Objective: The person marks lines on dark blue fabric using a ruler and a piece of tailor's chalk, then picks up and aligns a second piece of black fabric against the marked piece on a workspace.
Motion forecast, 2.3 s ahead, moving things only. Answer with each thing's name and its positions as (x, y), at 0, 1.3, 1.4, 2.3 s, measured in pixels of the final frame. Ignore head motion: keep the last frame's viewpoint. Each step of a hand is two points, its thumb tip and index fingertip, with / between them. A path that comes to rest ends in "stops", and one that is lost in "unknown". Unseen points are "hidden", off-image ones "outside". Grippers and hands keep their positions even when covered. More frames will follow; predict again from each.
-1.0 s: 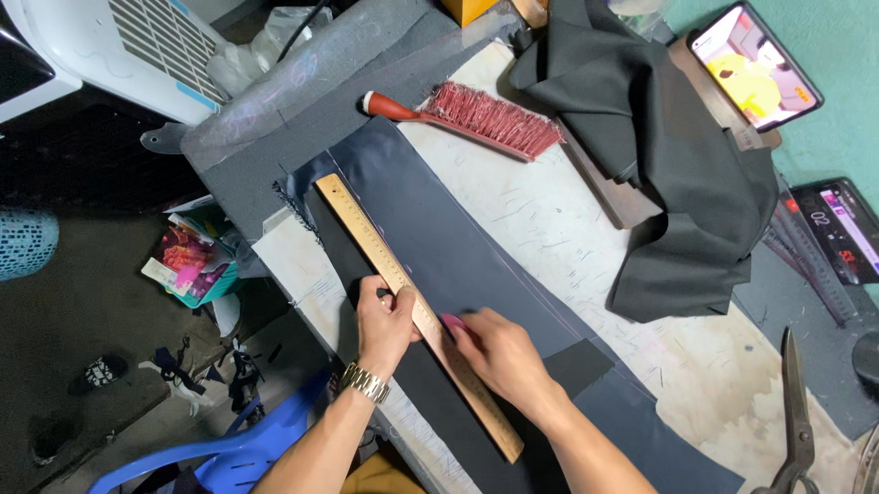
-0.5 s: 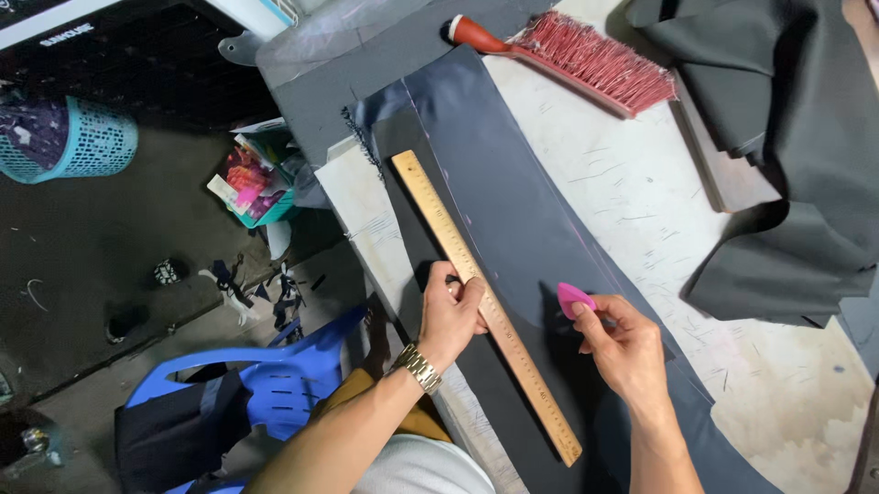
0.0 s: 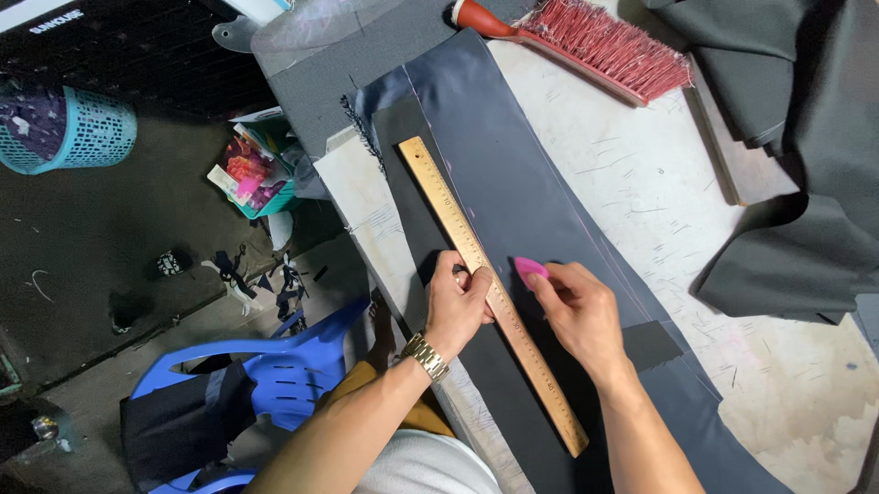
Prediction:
wooden ruler: (493, 295) (509, 315) (509, 316) (509, 268)
pink tailor's chalk: (530, 270) (520, 291) (517, 291) (612, 463)
left hand: (485, 270)/(475, 267) (499, 289)/(488, 289) (499, 289)/(489, 290) (511, 271)/(522, 225)
right hand: (530, 277)/(534, 271) (520, 298)/(522, 291) (520, 302)/(522, 294) (607, 467)/(598, 468)

